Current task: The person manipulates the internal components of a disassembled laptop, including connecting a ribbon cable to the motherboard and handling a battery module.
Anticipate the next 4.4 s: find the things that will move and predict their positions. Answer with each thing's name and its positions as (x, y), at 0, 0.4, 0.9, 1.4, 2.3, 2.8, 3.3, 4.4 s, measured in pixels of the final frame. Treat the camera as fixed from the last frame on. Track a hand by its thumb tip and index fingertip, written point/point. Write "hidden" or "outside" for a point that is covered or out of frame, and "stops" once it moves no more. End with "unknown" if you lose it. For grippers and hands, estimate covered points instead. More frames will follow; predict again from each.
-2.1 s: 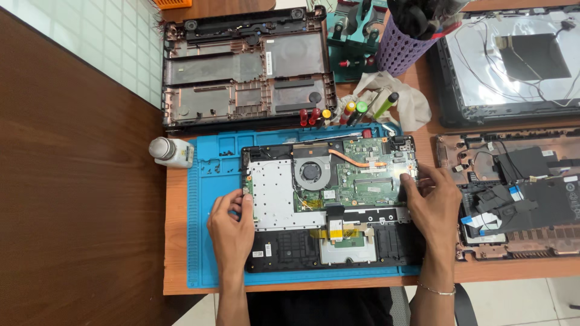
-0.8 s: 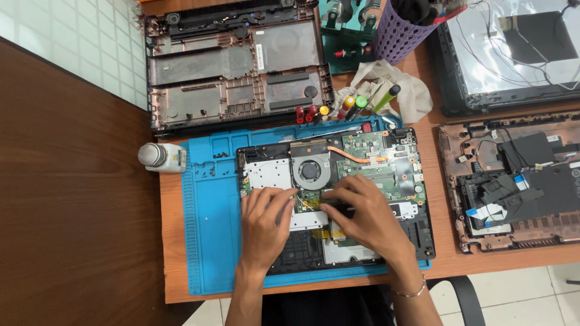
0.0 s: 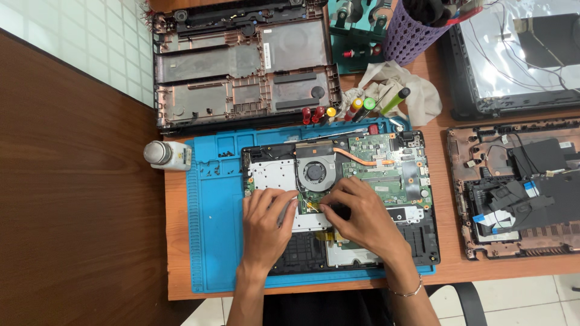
thin white antenna wire: (307, 202) (307, 202) (308, 202) (318, 193) stops
left hand: (296, 203)/(296, 194) (297, 201)/(298, 192) (296, 202)/(303, 188) (307, 203)/(310, 190) (302, 200)/(320, 190) stops
right hand: (324, 210)/(325, 203) (331, 204)/(334, 199) (329, 205)/(332, 201) (333, 198)/(332, 190) (344, 198)/(340, 190) (342, 215)/(333, 208) (342, 217)/(328, 208) (344, 210)/(333, 203)

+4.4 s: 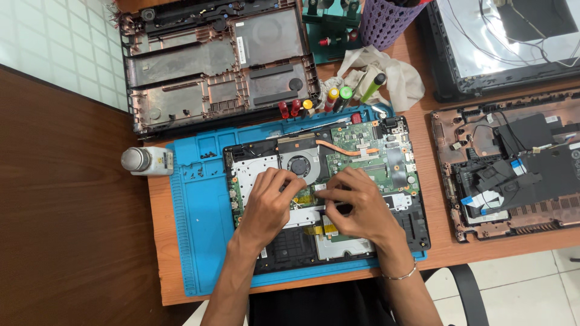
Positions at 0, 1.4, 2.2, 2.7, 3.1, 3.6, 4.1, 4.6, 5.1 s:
left hand: (282, 194)/(301, 183) (301, 193)/(304, 183) (291, 191)/(305, 181) (295, 192)/(306, 184) (298, 192)/(311, 185) (299, 192)/(310, 184) (293, 191)/(307, 183) stops
right hand: (330, 203)/(319, 196) (323, 200)/(315, 186) (343, 191)/(331, 180) (343, 190)/(329, 179) (341, 190)/(329, 180) (339, 190)/(327, 180) stops

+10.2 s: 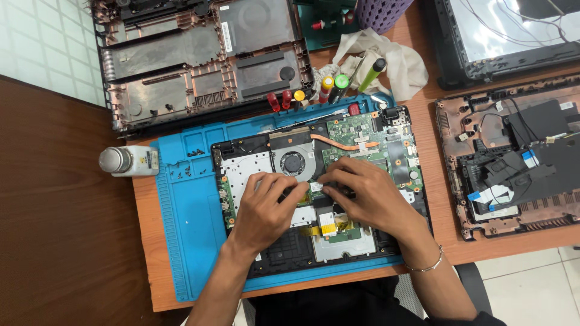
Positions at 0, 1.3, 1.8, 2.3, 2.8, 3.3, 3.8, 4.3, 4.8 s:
thin white antenna wire: (312, 183) (294, 199) (293, 199) (292, 197) (292, 196) (288, 195) (290, 195) (297, 186) (307, 186)
left hand: (292, 195)/(301, 185) (278, 204)/(288, 191) (279, 203)/(287, 188) (282, 204)/(281, 197) (289, 197)/(281, 188) (270, 196)/(276, 186) (271, 196)/(277, 188) (275, 200)/(283, 190) (297, 197)/(301, 186)
right hand: (326, 193)/(323, 182) (315, 205)/(306, 191) (316, 205)/(306, 190) (312, 207)/(302, 190) (314, 206)/(307, 191) (303, 210)/(307, 201) (307, 207)/(307, 201) (311, 192)/(316, 185) (314, 193)/(316, 186)

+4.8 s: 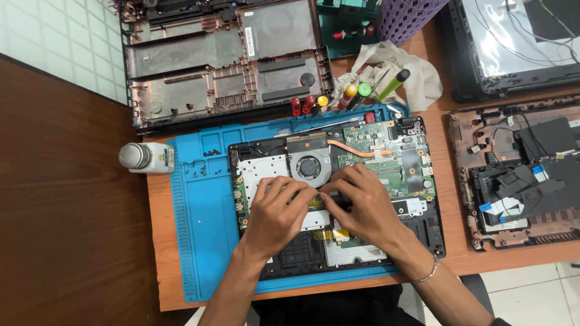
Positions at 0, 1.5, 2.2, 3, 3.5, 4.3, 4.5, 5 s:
right hand: (324, 198)/(327, 191) (342, 193)/(335, 186) stops

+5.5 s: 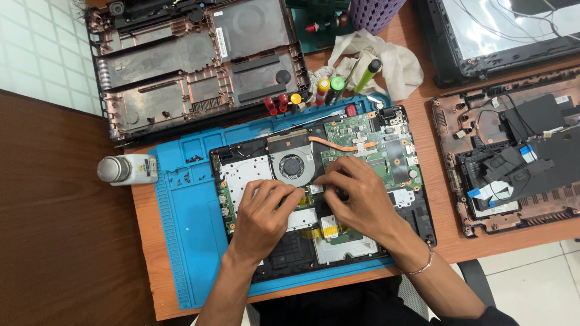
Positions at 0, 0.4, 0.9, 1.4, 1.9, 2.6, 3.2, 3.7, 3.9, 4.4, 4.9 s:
thin white antenna wire: (307, 185) (307, 185) (307, 185) (309, 185) (309, 184) (293, 190) (292, 190) (291, 190) stops
left hand: (291, 198)/(300, 189) (291, 201)/(300, 189) (296, 204)/(301, 190) (300, 204)/(305, 189) (300, 201)/(305, 189) (278, 200)/(277, 195) (279, 200)/(281, 191) (279, 196)/(279, 192) (278, 199)/(280, 192) (276, 202)/(279, 194) (276, 205)/(282, 192)
right hand: (329, 189)/(322, 181) (327, 189)/(320, 182) (328, 189)/(320, 181) (328, 189)/(321, 182) (328, 188)/(321, 181) (319, 207)/(304, 196) (318, 208)/(303, 194) (317, 209)/(302, 196) (318, 209)/(302, 195) (320, 210)/(299, 196) (317, 211)/(293, 188)

